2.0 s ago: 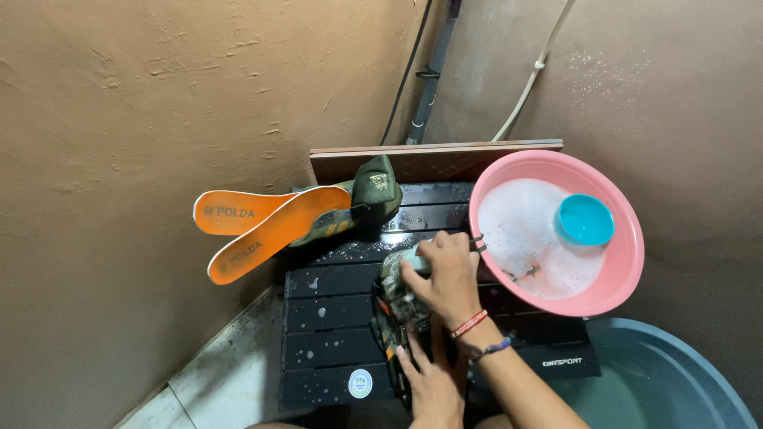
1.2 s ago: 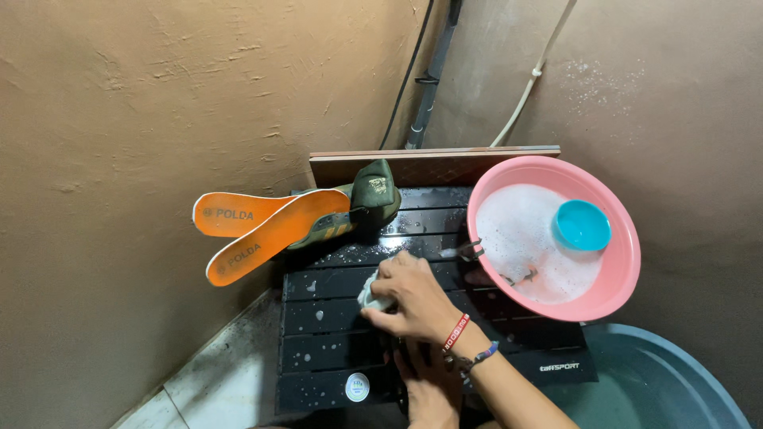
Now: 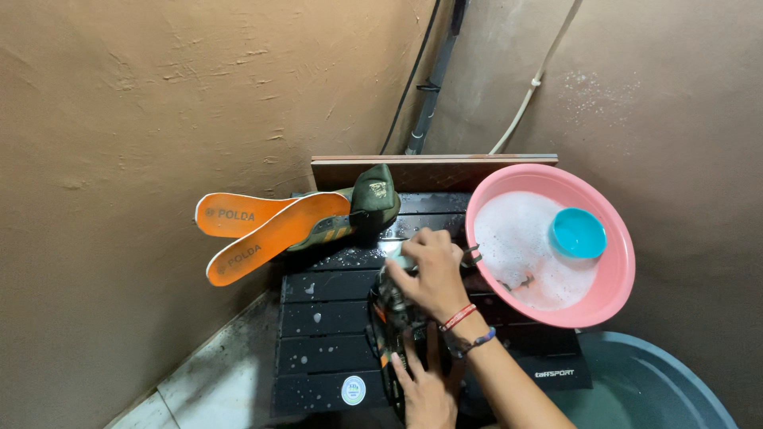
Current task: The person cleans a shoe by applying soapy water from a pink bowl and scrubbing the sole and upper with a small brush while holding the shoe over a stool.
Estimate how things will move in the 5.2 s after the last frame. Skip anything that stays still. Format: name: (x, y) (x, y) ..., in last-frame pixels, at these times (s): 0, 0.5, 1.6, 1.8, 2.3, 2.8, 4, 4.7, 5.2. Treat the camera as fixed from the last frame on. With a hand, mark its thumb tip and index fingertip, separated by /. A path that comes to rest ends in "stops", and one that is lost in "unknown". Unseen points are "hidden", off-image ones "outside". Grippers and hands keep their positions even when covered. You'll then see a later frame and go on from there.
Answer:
pale blue scrub brush: (405, 260) (381, 285) (431, 286) (398, 311) (430, 295) (390, 313) (427, 268) (419, 276) (383, 292)
green shoe with soapy ridged sole: (403, 318) (403, 332) (401, 322) (395, 320) (399, 322) (395, 326) (406, 320) (401, 321) (401, 339)
left hand: (459, 381)/(463, 337) (459, 372)/(454, 337) (454, 385)/(458, 340) (451, 379)/(440, 346) (460, 376)/(452, 336) (450, 372)/(446, 345) (461, 384)/(460, 338) (458, 370)/(451, 331) (455, 383)/(455, 344)
right hand: (386, 263)/(412, 271) (364, 301)/(392, 295) (406, 293)/(425, 302) (378, 324)/(402, 331) (412, 299)/(426, 314) (373, 328)/(397, 328) (412, 265)/(424, 274) (397, 276)/(418, 291) (369, 313)/(400, 314)

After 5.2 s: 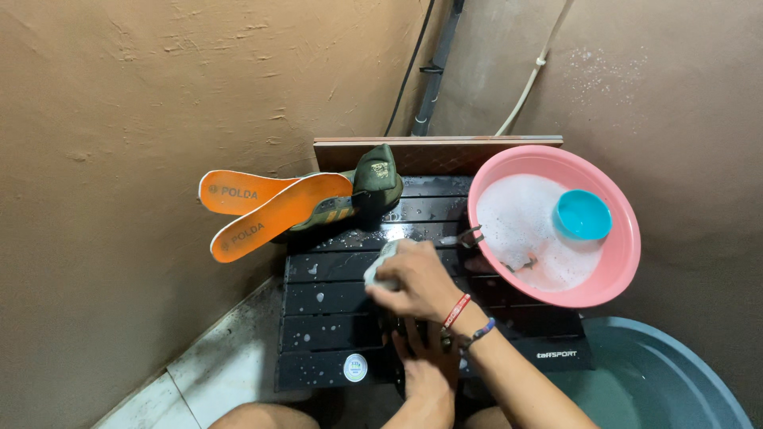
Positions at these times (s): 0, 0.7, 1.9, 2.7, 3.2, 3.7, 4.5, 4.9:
pale blue scrub brush: (383, 269) (388, 254) (406, 226) (394, 239) (420, 277) (426, 257) (438, 274) (418, 285)
green shoe with soapy ridged sole: (403, 321) (407, 305) (412, 298) (411, 299) (415, 303) (414, 297) (414, 298) (414, 304)
right hand: (369, 289)/(400, 291) (374, 260)/(399, 268) (393, 231)/(405, 216) (379, 247)/(399, 237) (413, 304)/(416, 282) (439, 269)/(421, 254) (453, 285)/(441, 276) (408, 299)/(407, 291)

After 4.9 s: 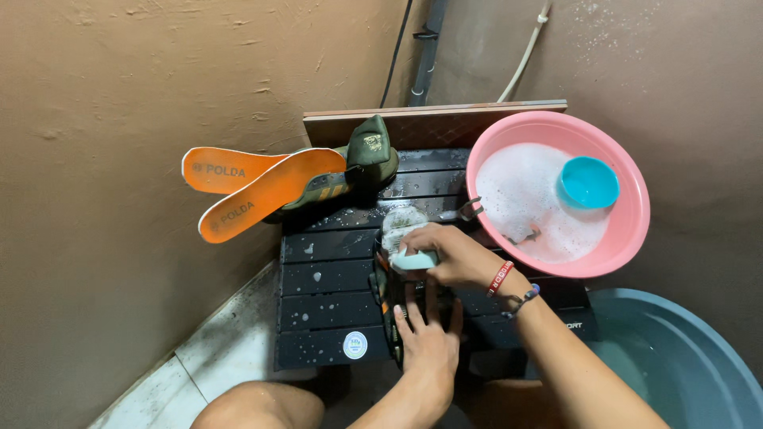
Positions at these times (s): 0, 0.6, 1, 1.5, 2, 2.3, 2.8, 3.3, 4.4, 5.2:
pale blue scrub brush: (415, 260) (409, 269) (412, 279) (417, 246) (448, 235) (442, 266) (427, 263) (396, 278) (408, 268) (440, 260)
green shoe with soapy ridged sole: (414, 281) (412, 286) (410, 295) (412, 279) (423, 296) (425, 304) (406, 296) (404, 294) (398, 300) (411, 296)
left hand: (457, 337)/(458, 304) (463, 337)/(457, 296) (464, 339)/(458, 305) (443, 355)/(461, 303) (405, 227)/(412, 205) (422, 217)/(422, 199) (425, 221)/(424, 215) (424, 221)/(429, 213) stops
right hand: (405, 275)/(403, 267) (416, 281)/(404, 276) (421, 290)/(403, 282) (418, 266)/(415, 248) (432, 242)/(456, 236) (419, 279)/(449, 261) (416, 268)/(432, 259) (385, 282)/(399, 271) (396, 278)/(411, 265) (428, 264)/(445, 262)

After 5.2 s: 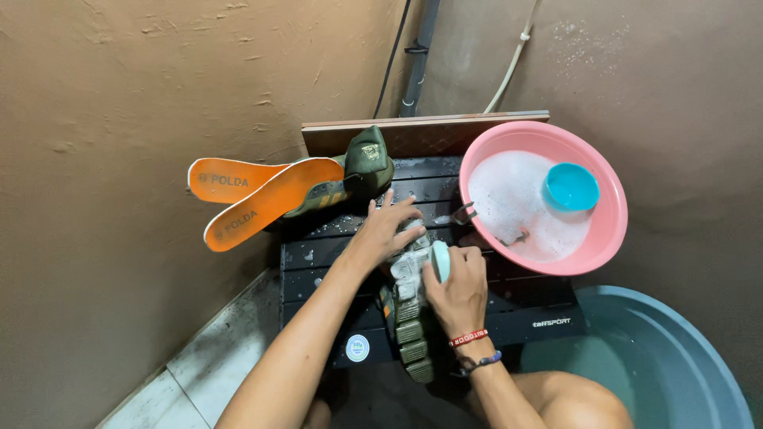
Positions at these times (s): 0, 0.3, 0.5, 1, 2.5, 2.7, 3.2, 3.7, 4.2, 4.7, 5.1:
pale blue scrub brush: (440, 262) (425, 273) (412, 286) (438, 311) (413, 299) (409, 296) (428, 293) (395, 296) (433, 268) (421, 300) (406, 315)
green shoe with soapy ridged sole: (412, 298) (410, 298) (402, 296) (418, 290) (413, 283) (414, 277) (410, 286) (416, 272) (410, 291) (416, 278) (419, 276)
left hand: (423, 231)/(421, 220) (422, 230)/(420, 224) (423, 230)/(421, 223) (423, 227)/(420, 222) (439, 249)/(434, 239) stops
right hand: (429, 267)/(445, 264) (413, 277)/(426, 276) (403, 294)/(420, 293) (425, 318)/(443, 319) (403, 316)/(420, 310) (393, 309)/(409, 311) (414, 296)/(422, 293) (380, 311)/(390, 312) (418, 271)/(426, 268) (403, 308)/(413, 304) (393, 323)/(403, 329)

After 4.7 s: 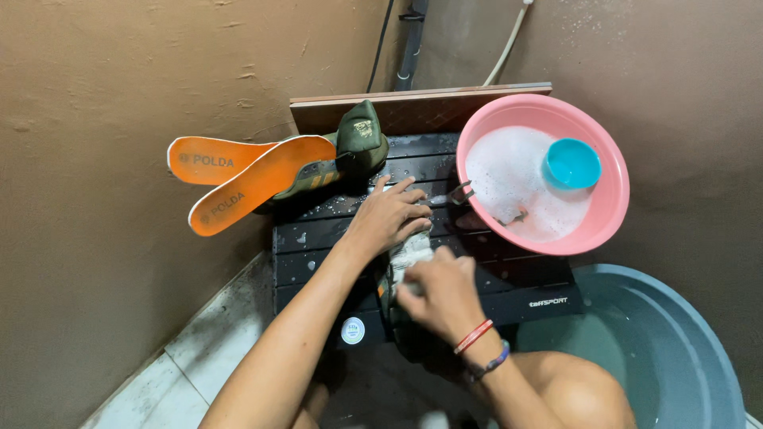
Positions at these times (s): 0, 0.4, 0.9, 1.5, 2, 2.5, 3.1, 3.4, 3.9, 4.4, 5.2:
pale blue scrub brush: (415, 282) (399, 298) (429, 290) (400, 306) (435, 290) (397, 324) (432, 292) (443, 290) (446, 285) (437, 300) (409, 319)
left hand: (430, 223)/(428, 219) (432, 225)/(428, 220) (430, 223)/(428, 217) (432, 223)/(427, 216) (432, 222)/(427, 214) (432, 221)/(426, 216) (431, 221)/(426, 216) (431, 222)/(426, 216) (426, 213)/(423, 201) (411, 260)/(434, 241) (413, 253)/(433, 242)
right hand: (397, 290)/(407, 286) (386, 306)/(397, 311) (410, 297)/(421, 295) (382, 315)/(410, 317) (420, 293)/(428, 294) (383, 335)/(390, 329) (418, 295)/(424, 293) (426, 294)/(436, 290) (435, 282)/(441, 283) (424, 304)/(431, 304) (397, 334)/(406, 331)

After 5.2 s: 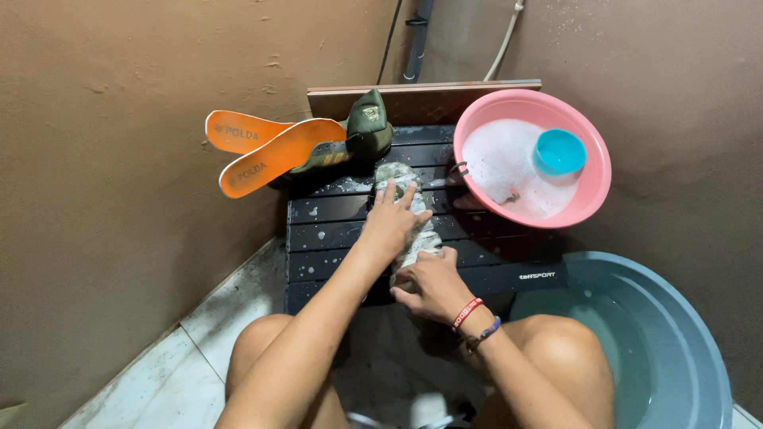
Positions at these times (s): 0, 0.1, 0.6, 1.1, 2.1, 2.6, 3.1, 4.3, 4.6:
pale blue scrub brush: (405, 281) (417, 274) (437, 259) (404, 302) (416, 297) (412, 274) (413, 264) (423, 304) (417, 316)
left hand: (410, 224)/(429, 216) (409, 226)/(427, 214) (412, 227)/(427, 215) (410, 230)/(425, 217) (411, 225)/(426, 216) (405, 232)/(423, 222) (403, 232)/(422, 223) (404, 236)/(422, 221) (405, 234)/(416, 231)
right hand: (394, 294)/(402, 292) (406, 281)/(413, 280) (424, 261)/(433, 262) (392, 315)/(399, 311) (402, 311)/(412, 306) (398, 280)/(408, 275) (402, 267)/(415, 265) (411, 312)/(423, 311) (412, 336)/(424, 332)

